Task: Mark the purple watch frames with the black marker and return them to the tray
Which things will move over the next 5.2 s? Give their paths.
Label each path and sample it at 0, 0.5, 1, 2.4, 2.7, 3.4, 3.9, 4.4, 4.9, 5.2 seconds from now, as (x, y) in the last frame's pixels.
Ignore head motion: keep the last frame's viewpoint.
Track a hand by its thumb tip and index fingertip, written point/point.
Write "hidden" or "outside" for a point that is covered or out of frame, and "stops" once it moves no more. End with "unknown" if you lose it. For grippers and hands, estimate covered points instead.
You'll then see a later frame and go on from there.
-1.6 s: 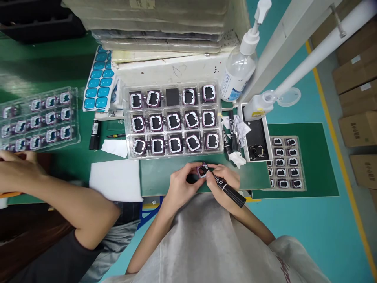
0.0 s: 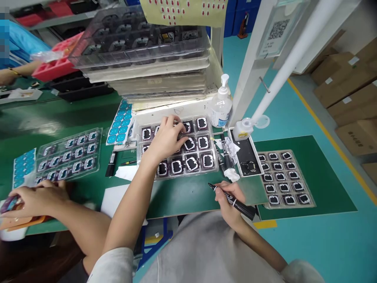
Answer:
black marker: (236, 203) (238, 202) (227, 202) (225, 205) (225, 205) (231, 206) (239, 209) (238, 207) stops
purple watch frame: (187, 127) (189, 172) (202, 187) (203, 188) (203, 188) (201, 188) (187, 133) hidden hidden hidden
left hand: (187, 136)/(186, 134) (189, 171)/(188, 164) (206, 193)/(203, 181) (204, 192)/(204, 183) (205, 193)/(203, 183) (209, 194)/(203, 181) (192, 140)/(188, 126) (191, 124)/(196, 118) (204, 129)/(202, 120) (203, 129)/(202, 121)
right hand: (218, 189)/(223, 194) (219, 188)/(225, 193) (209, 189)/(212, 194) (208, 190)/(209, 197) (208, 189)/(209, 196) (212, 192)/(214, 197) (221, 195)/(226, 197) stops

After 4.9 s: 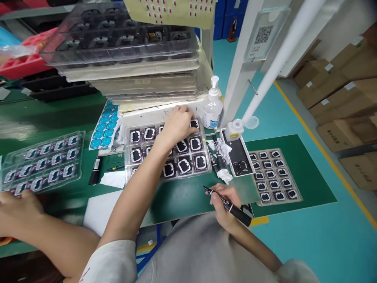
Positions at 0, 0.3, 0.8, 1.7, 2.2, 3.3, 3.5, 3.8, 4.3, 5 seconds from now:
black marker: (231, 208) (229, 208) (231, 208) (219, 206) (219, 206) (219, 206) (222, 211) (221, 216) (234, 209) (232, 204)
purple watch frame: (194, 123) (193, 124) (192, 187) (197, 189) (198, 189) (197, 189) (196, 189) (194, 192) (186, 159) (192, 125)
left hand: (196, 130)/(194, 121) (195, 131)/(194, 122) (197, 193)/(194, 178) (198, 194)/(198, 183) (198, 194)/(198, 183) (200, 194)/(198, 182) (200, 195)/(197, 183) (201, 196)/(194, 187) (195, 165)/(189, 149) (165, 118)/(166, 111)
right hand: (214, 194)/(219, 197) (214, 195)/(219, 198) (214, 194)/(218, 198) (202, 191)/(204, 196) (202, 191)/(203, 197) (202, 191)/(204, 198) (204, 196)/(205, 204) (203, 202)/(206, 209) (218, 192)/(222, 196) (217, 187)/(222, 193)

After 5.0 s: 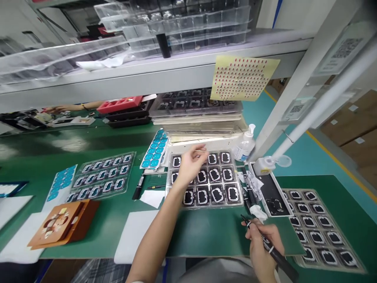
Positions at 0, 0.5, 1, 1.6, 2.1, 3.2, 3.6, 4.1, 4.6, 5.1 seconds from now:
black marker: (271, 249) (275, 248) (274, 249) (272, 246) (272, 246) (263, 236) (264, 237) (267, 241) stops
clear tray of silvery watch parts: (194, 102) (194, 102) (194, 102) (194, 102) (197, 107) (163, 148) (78, 200) (105, 192) (80, 201) (86, 195)
left hand: (207, 151)/(207, 145) (181, 183)/(181, 180) (180, 190)/(176, 186) (182, 100)/(178, 108) (184, 102)/(183, 106) (165, 163)/(165, 161) (100, 205)/(98, 196) (122, 191)/(122, 191) (107, 191)/(113, 185) (169, 205)/(164, 203)

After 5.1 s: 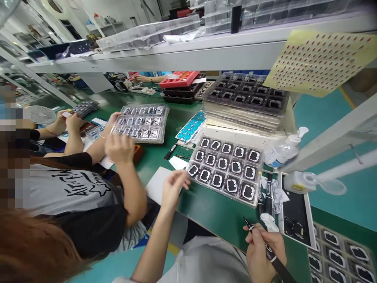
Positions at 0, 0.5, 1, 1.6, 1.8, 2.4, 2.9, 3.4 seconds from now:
black marker: (271, 254) (272, 256) (273, 258) (270, 259) (269, 257) (270, 256) (274, 262) (264, 256)
purple watch frame: (227, 148) (227, 148) (227, 146) (231, 92) hidden hidden hidden hidden
purple watch frame: (240, 152) (240, 152) (240, 150) (252, 94) hidden hidden hidden hidden
purple watch frame: (254, 156) (254, 156) (256, 154) (276, 96) hidden hidden hidden hidden
clear tray of purple watch frames: (223, 164) (223, 164) (223, 161) (227, 111) (237, 98) (245, 90) stops
left hand: (189, 173)/(185, 171) (204, 190)/(202, 186) (208, 178)/(202, 180) (211, 132)/(202, 138) (232, 96)/(220, 107) (246, 120)/(242, 99) (227, 139)/(222, 121) (209, 183)/(197, 163)
right hand: (254, 228)/(260, 237) (254, 229)/(260, 237) (255, 232)/(259, 240) (254, 232)/(255, 241) (253, 232)/(255, 241) (254, 232)/(257, 241) (255, 230)/(259, 240) (244, 227)/(252, 235)

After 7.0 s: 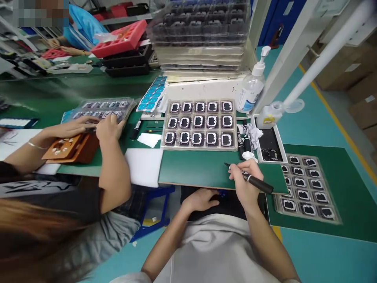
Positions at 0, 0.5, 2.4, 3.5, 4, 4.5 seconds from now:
black marker: (250, 179) (249, 176) (256, 181) (241, 175) (238, 179) (235, 184)
purple watch frame: (170, 138) hidden (213, 162) (216, 168) stops
right hand: (231, 163)/(237, 171) (229, 162)/(235, 169) (236, 171)/(240, 170) (224, 166)/(224, 163) unknown

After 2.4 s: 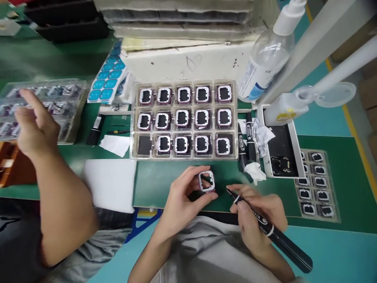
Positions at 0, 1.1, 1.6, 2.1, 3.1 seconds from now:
black marker: (271, 230) (249, 221) (243, 225) (238, 227) (251, 224)
purple watch frame: (206, 181) (211, 186) stops
left hand: (217, 190)/(214, 172) (211, 192)/(213, 177) (210, 192)/(214, 179) (210, 193)/(213, 180) (215, 195)/(214, 178)
right hand: (239, 201)/(246, 205) (221, 192)/(223, 198) unknown

